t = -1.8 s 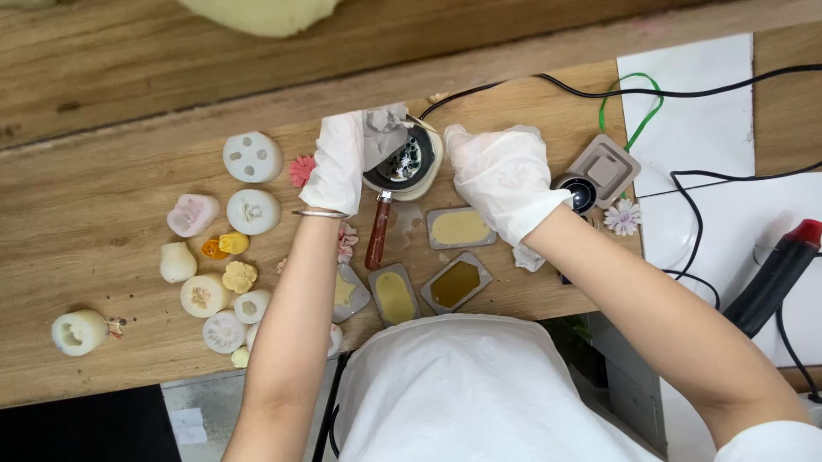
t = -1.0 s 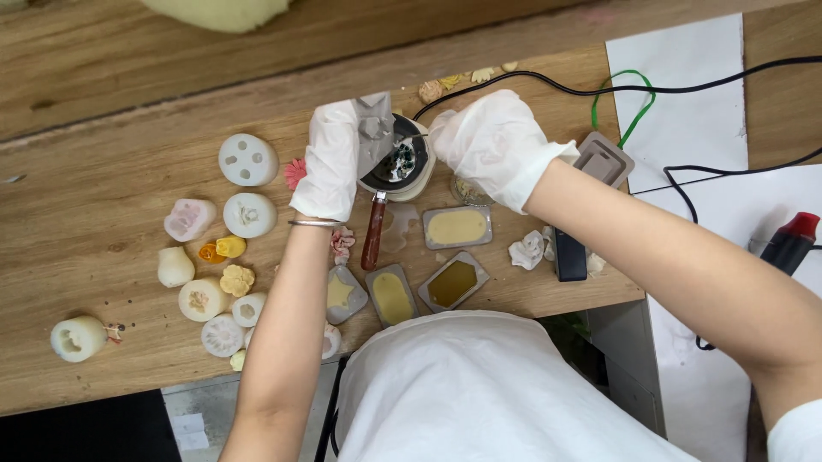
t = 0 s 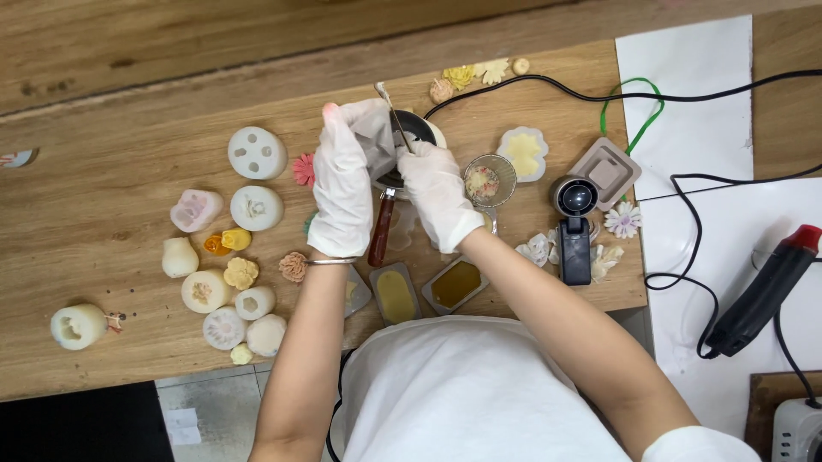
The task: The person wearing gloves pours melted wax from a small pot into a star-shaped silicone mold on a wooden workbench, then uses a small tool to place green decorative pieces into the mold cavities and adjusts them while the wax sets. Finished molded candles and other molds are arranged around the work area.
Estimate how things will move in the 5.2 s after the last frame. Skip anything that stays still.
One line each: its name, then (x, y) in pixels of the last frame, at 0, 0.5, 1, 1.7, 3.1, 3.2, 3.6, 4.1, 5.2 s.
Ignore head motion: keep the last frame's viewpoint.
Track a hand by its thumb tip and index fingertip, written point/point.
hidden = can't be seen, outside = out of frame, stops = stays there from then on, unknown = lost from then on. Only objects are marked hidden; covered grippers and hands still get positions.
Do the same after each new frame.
gray star-shaped silicone mold: (371, 141) (324, 177) (329, 254) (306, 274) (303, 297) (300, 292) (353, 306) (475, 348) (399, 220)
small gold spoon: (397, 121) (425, 162) (418, 167) (417, 189) (508, 279) (527, 302) (505, 265) (502, 297) (502, 297)
yellow sculpting tool with white tips: hidden hidden hidden hidden (674, 321) (674, 321) (674, 321) (682, 270) (411, 235)
left hand: (335, 112)/(385, 109) (256, 136)/(324, 123) (268, 207)/(338, 200) (248, 229)/(311, 218) (272, 241)/(333, 236) (269, 239)/(330, 237) (340, 248)/(394, 260) (422, 270)/(517, 289) (353, 171)/(406, 161)
right hand: (399, 151)/(390, 142) (446, 176)/(436, 166) (450, 189)/(442, 180) (451, 201)/(447, 185) (495, 259)/(498, 255) (514, 284)/(522, 284) (503, 272)/(506, 268) (651, 252)/(651, 262) (433, 214)/(429, 183)

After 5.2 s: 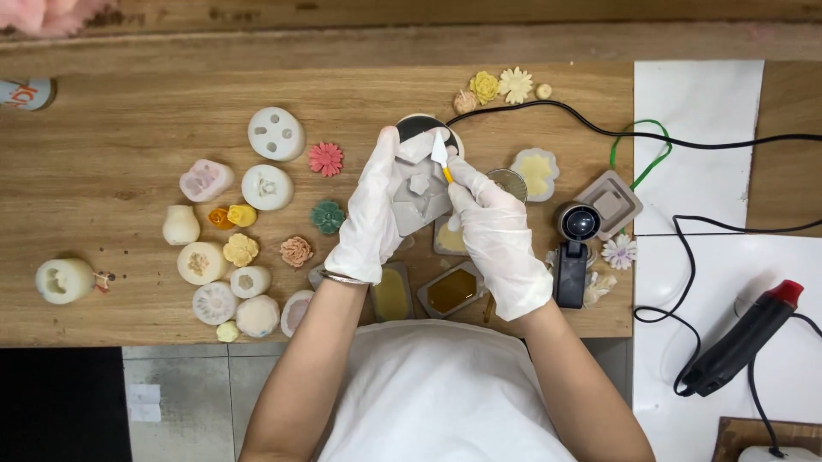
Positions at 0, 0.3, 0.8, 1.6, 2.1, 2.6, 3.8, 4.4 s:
gray star-shaped silicone mold: (419, 187) (412, 179) (398, 161) (384, 164) (401, 162) (411, 162) (413, 142) (375, 152)
yellow sculpting tool with white tips: (447, 173) (435, 155) (447, 134) (443, 140) hidden hidden (488, 120) (507, 143)
left hand: (382, 134)/(432, 132) (382, 120)/(436, 133) (363, 104)/(397, 106) (391, 137)/(398, 115) (385, 148)/(400, 124) (399, 150)/(410, 133) (380, 183)/(390, 170) (369, 123)/(404, 128)
right hand: (450, 187)/(449, 159) (439, 176)/(435, 157) (455, 161)/(449, 139) (463, 164)/(435, 140) (484, 151)/(450, 130) (493, 172)/(480, 165) (470, 139)/(490, 157) (471, 177)/(446, 166)

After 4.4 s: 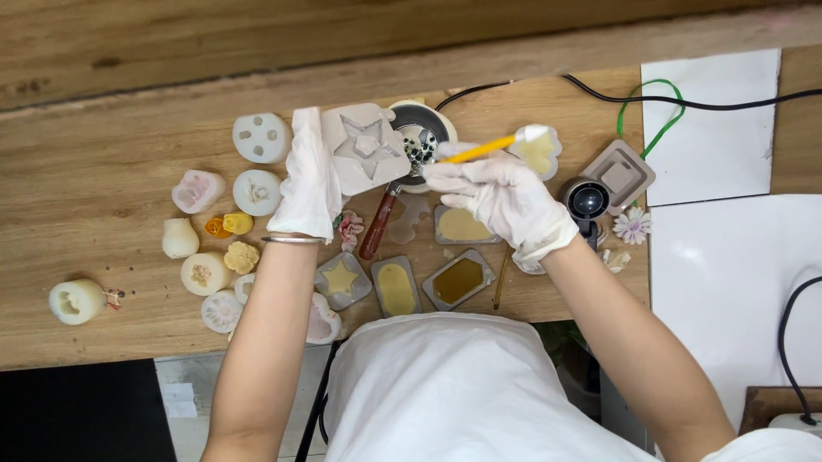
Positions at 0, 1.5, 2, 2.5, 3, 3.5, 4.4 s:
gray star-shaped silicone mold: (365, 146) (401, 174) (400, 166) (403, 169) (400, 169) (410, 170) (418, 177)
yellow sculpting tool with white tips: (480, 150) (482, 137) (490, 124) (501, 129) (488, 130) (481, 140) (485, 122)
left hand: (355, 117)/(395, 117) (350, 107)/(429, 137) (352, 119)/(394, 132) (359, 126)/(392, 140) (355, 130)/(386, 140) (365, 133)/(385, 135) (368, 120)/(425, 122)
right hand: (466, 168)/(439, 157) (464, 124)/(445, 137) (474, 109)/(451, 124) (488, 113)/(461, 126) (467, 118)/(444, 135) (458, 121)/(436, 132) (471, 108)/(445, 125)

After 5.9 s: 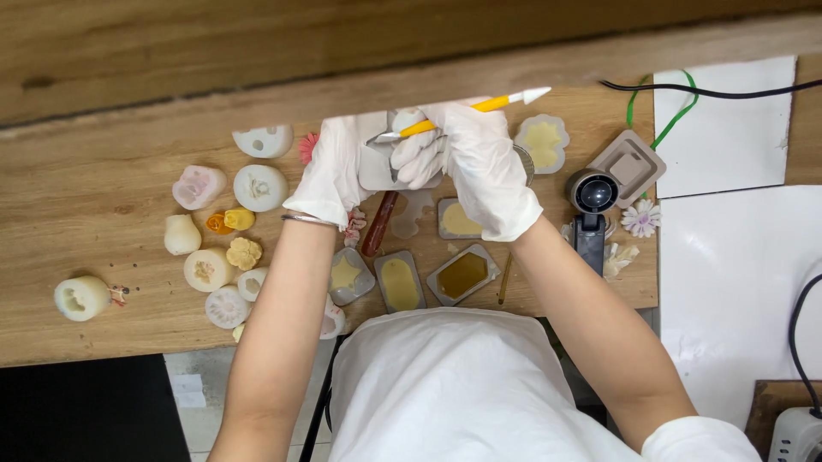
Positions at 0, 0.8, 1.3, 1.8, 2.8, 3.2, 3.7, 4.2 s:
gray star-shaped silicone mold: (388, 154) (378, 151) (395, 166) (400, 180) (394, 151) (388, 152) (397, 165) (396, 167)
yellow sculpting tool with white tips: (456, 115) (469, 140) (446, 131) (448, 130) (505, 152) (481, 207) (488, 192) (488, 187)
left hand: (391, 140)/(393, 118) (348, 96)/(403, 106) (368, 91)/(426, 112) (372, 91)/(432, 122) (335, 107)/(394, 100) (310, 123)/(357, 97) (406, 161)/(368, 122) (400, 142)/(335, 116)
right hand: (425, 105)/(408, 130) (440, 116)/(419, 134) (412, 124)/(410, 154) (396, 157)/(398, 178) (450, 149)/(438, 174) (439, 172)/(435, 175) (453, 158)/(433, 172) (483, 144)/(443, 160)

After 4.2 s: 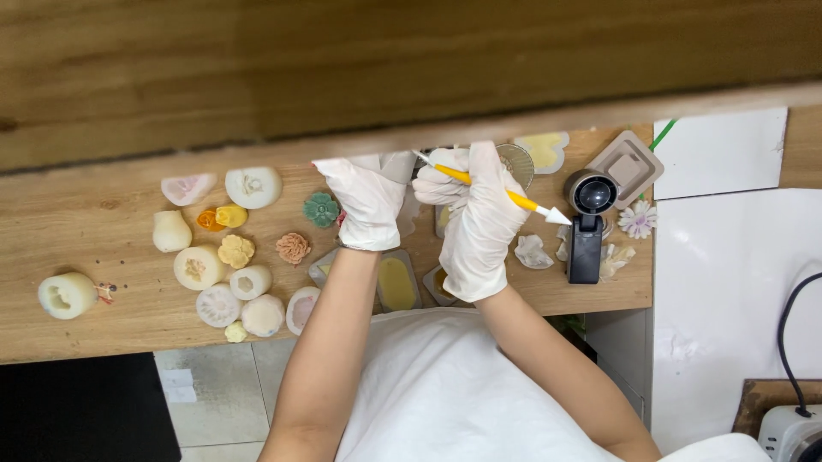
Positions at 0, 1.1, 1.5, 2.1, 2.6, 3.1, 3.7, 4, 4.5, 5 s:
gray star-shaped silicone mold: (397, 167) (381, 154) (382, 149) (394, 161) (396, 162) (400, 164) (394, 155) stops
yellow sculpting tool with white tips: (492, 189) (493, 192) (487, 187) (483, 208) (461, 228) (473, 201) (505, 174) (500, 168) (483, 171) (480, 169)
left hand: (401, 141)/(336, 114) (360, 138)/(309, 106) (311, 138)/(336, 99) (383, 145)/(334, 129) (417, 151)/(343, 127) (359, 142)/(334, 116) (312, 128)/(351, 96) (310, 122)/(346, 102) (310, 133)/(363, 106) (332, 133)/(360, 105)
right hand: (487, 145)/(447, 160) (435, 159)/(444, 168) (440, 155)/(446, 163) (430, 170)/(439, 168) (423, 174)/(421, 163) (431, 150)/(437, 150) (447, 140)/(463, 144) (449, 138)/(451, 142) (432, 144)/(440, 149) (438, 139)/(444, 149)

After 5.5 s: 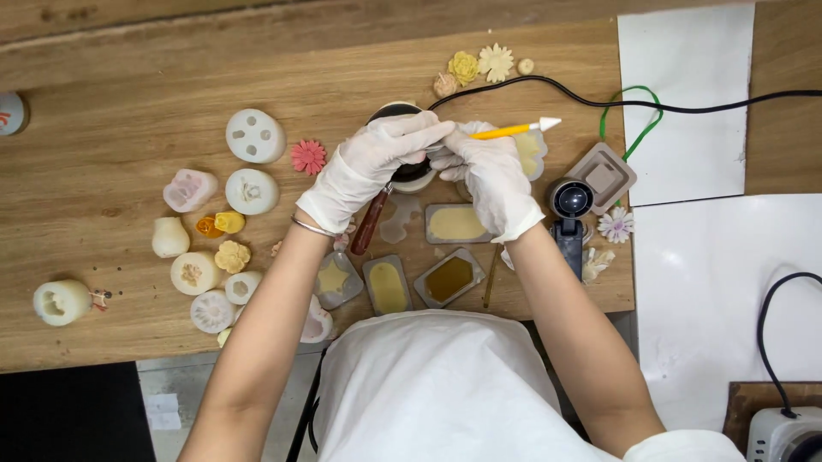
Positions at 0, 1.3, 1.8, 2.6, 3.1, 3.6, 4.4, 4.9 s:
gray star-shaped silicone mold: hidden (382, 137) (442, 127) (416, 150) (357, 211) (346, 179) (369, 126) (396, 121)
yellow sculpting tool with white tips: (496, 132) (473, 139) (527, 159) (508, 196) (423, 320) (480, 242) (424, 182) (464, 174)
left hand: (428, 158)/(454, 128) (404, 186)/(407, 164) (388, 203)/(393, 214) (394, 214)/(396, 224) (327, 214)/(349, 184) (310, 177)/(334, 150) (346, 115)/(365, 100) (375, 109)/(387, 104)
right hand: (457, 129)/(452, 132) (415, 147)/(437, 124) (473, 137)/(496, 129) (450, 172)/(483, 156) (368, 278)/(372, 294) (446, 187)/(410, 175) (385, 161)/(384, 161) (414, 151)/(414, 152)

